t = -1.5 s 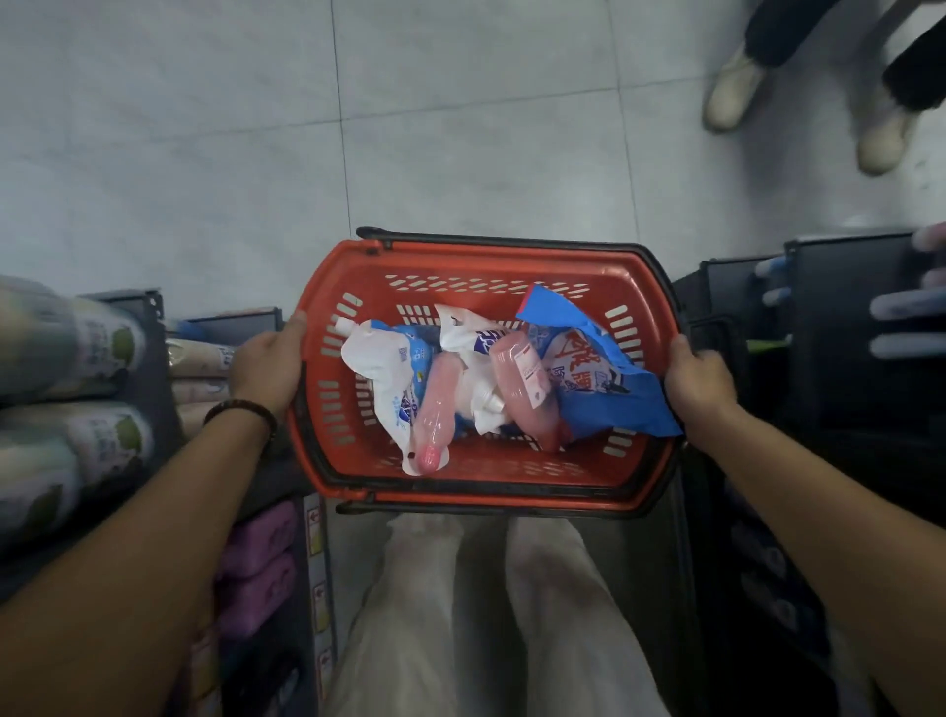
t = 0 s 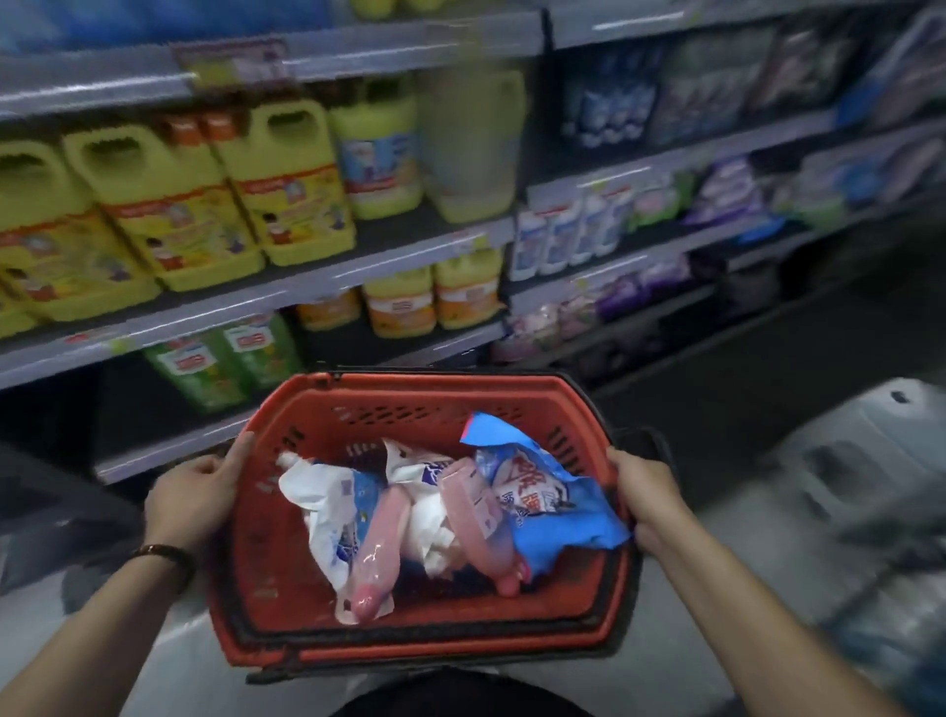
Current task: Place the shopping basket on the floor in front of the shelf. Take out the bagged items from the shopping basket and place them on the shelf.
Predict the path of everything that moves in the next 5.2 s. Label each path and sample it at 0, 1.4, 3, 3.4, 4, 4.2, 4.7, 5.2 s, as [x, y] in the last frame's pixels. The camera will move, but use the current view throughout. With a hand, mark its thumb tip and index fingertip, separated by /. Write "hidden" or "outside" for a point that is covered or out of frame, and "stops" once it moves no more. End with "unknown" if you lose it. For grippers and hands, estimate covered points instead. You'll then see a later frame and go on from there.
red shopping basket: [426, 520] [829, 401] [776, 367] [775, 358] [773, 344] stops
left hand: [248, 432]/[230, 499] [787, 260]/[748, 293] unknown
right hand: [601, 456]/[590, 471] outside [870, 308]/[865, 314] unknown

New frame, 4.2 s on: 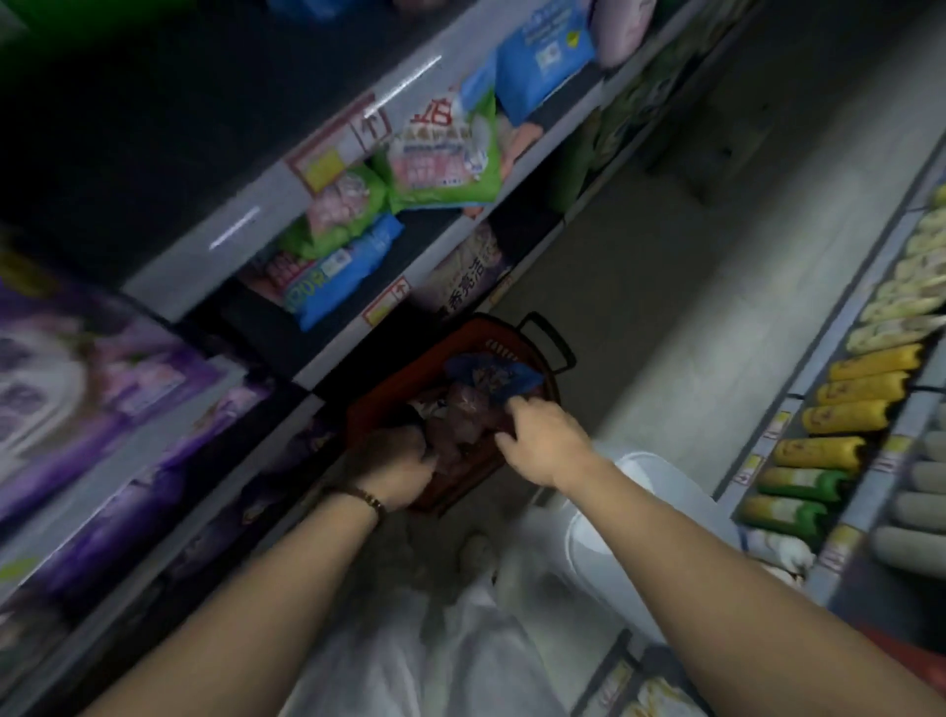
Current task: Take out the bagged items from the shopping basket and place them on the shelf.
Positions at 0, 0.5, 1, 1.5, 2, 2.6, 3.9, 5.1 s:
green and blue teddy bear soap powder bag: [440, 148] [440, 148] [440, 148] [440, 148] [440, 148] [440, 148] [462, 130] [535, 183]
left hand: [436, 445]/[426, 440] [369, 508]/[350, 508] [362, 484]/[349, 481] [381, 369]/[358, 358] [479, 303]/[462, 311] [486, 350]/[466, 354] [481, 191]/[452, 174] [521, 203]/[485, 197]
right hand: [500, 433]/[513, 413] [425, 528]/[457, 481] [434, 496]/[466, 450] [430, 374]/[468, 367] [495, 275]/[495, 270] [487, 329]/[477, 308] [502, 147]/[509, 138] [560, 162]/[560, 145]

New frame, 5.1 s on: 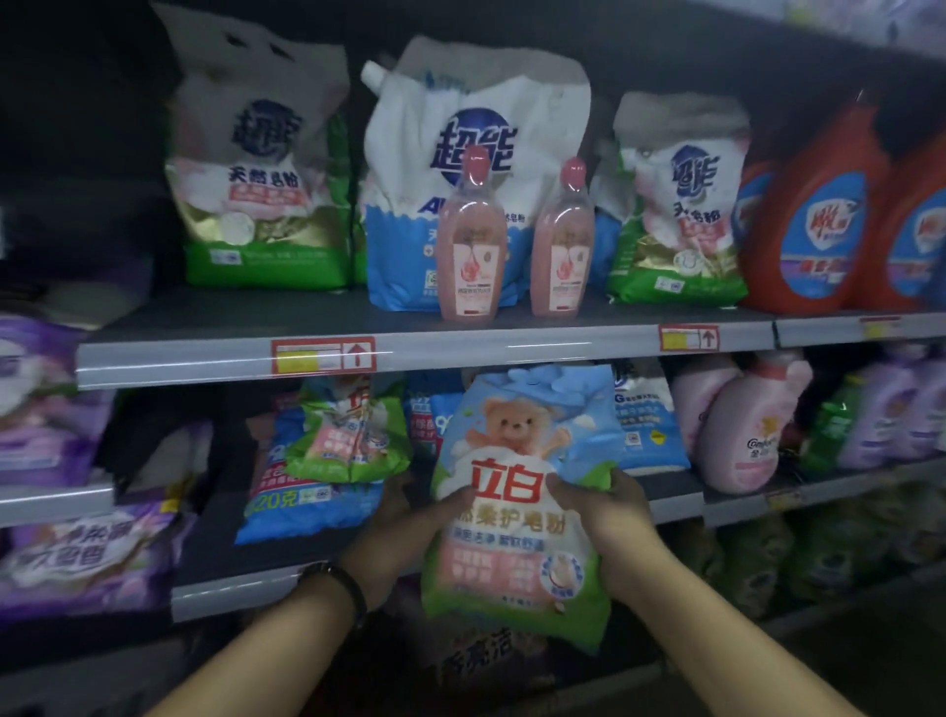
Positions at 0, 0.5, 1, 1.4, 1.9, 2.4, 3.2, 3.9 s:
green and blue teddy bear soap powder bag: [520, 503] [316, 526] outside outside outside outside outside outside
purple soap powder bag: [41, 396] [41, 396] [41, 396] [41, 396] [41, 396] [41, 396] [41, 396] outside
left hand: [472, 496]/[449, 481] [206, 588]/[178, 530] outside outside outside outside outside outside
right hand: [546, 486]/[555, 472] [348, 507]/[362, 484] outside/[10, 530] outside outside outside outside outside/[36, 423]

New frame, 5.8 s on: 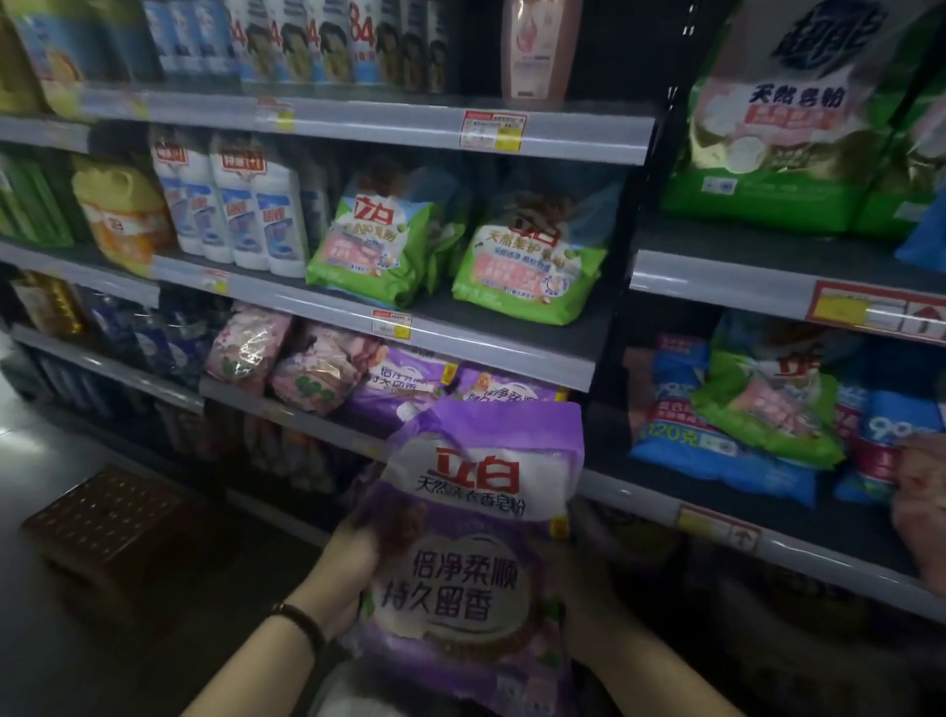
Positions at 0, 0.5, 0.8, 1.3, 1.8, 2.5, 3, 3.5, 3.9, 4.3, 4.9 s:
purple soap powder bag: [470, 554] [458, 477] [469, 420] [484, 413] [487, 416] [479, 422] stops
green and blue teddy bear soap powder bag: [776, 392] [776, 392] [776, 392] [776, 392] [776, 392] [776, 392] [776, 392] [770, 397] [778, 458] [770, 597] [690, 584]
left hand: [408, 494]/[417, 498] [465, 527]/[471, 528] [486, 438]/[487, 445] [469, 431]/[453, 449] [466, 432]/[458, 448] [557, 504]/[562, 511] [763, 450]/[719, 434] [834, 394]/[743, 393] [805, 465]/[770, 459] [821, 648]/[780, 620] [672, 583]/[659, 573]

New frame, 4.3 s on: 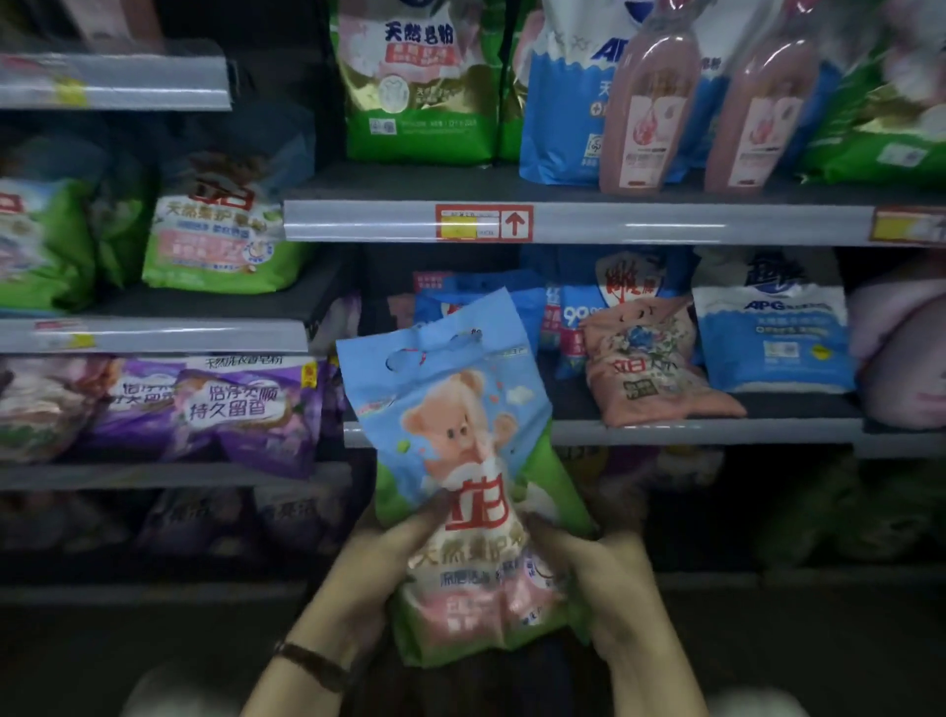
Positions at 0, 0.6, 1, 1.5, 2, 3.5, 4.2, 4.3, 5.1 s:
green and blue teddy bear soap powder bag: [466, 480] [344, 500] [239, 427] [157, 310] [167, 237] [219, 261] stops
blue detergent bag: [473, 296] [473, 296] [473, 296] [473, 296] [473, 296] [473, 296] [501, 333] stops
left hand: [459, 509]/[454, 497] [242, 515]/[270, 507] [109, 545]/[102, 468] [77, 346]/[72, 329] [132, 294]/[114, 258] [582, 447]/[580, 438] [472, 354]/[434, 344] [446, 349]/[408, 347] [461, 337]/[463, 345]
right hand: [524, 530]/[534, 497] [356, 555]/[387, 501] [234, 443]/[270, 422] [137, 339]/[173, 284] [209, 311]/[201, 223] [653, 440]/[653, 445] [530, 376]/[541, 366] [512, 374]/[524, 361] [523, 360]/[527, 344]

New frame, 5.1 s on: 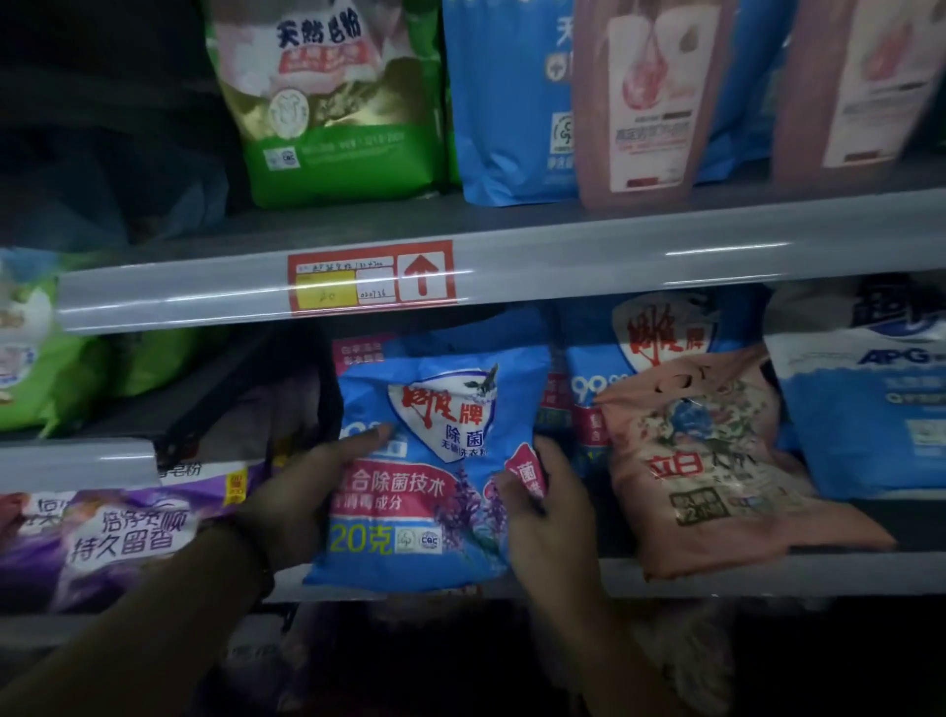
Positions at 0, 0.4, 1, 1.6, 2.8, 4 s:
blue detergent bag: [436, 451] [518, 525] [755, 651] [715, 577] [756, 397] [751, 427]
pink detergent bag: [717, 461] [717, 461] hidden hidden [647, 507] [428, 497]
left hand: [400, 443]/[411, 451] [461, 529]/[470, 498] [698, 678]/[660, 572] [671, 574]/[640, 508] [670, 484]/[662, 476] [306, 536]/[318, 484]
right hand: [503, 471]/[508, 444] [634, 571]/[637, 530] outside outside/[908, 691] [768, 469]/[754, 474] [565, 521]/[563, 535]

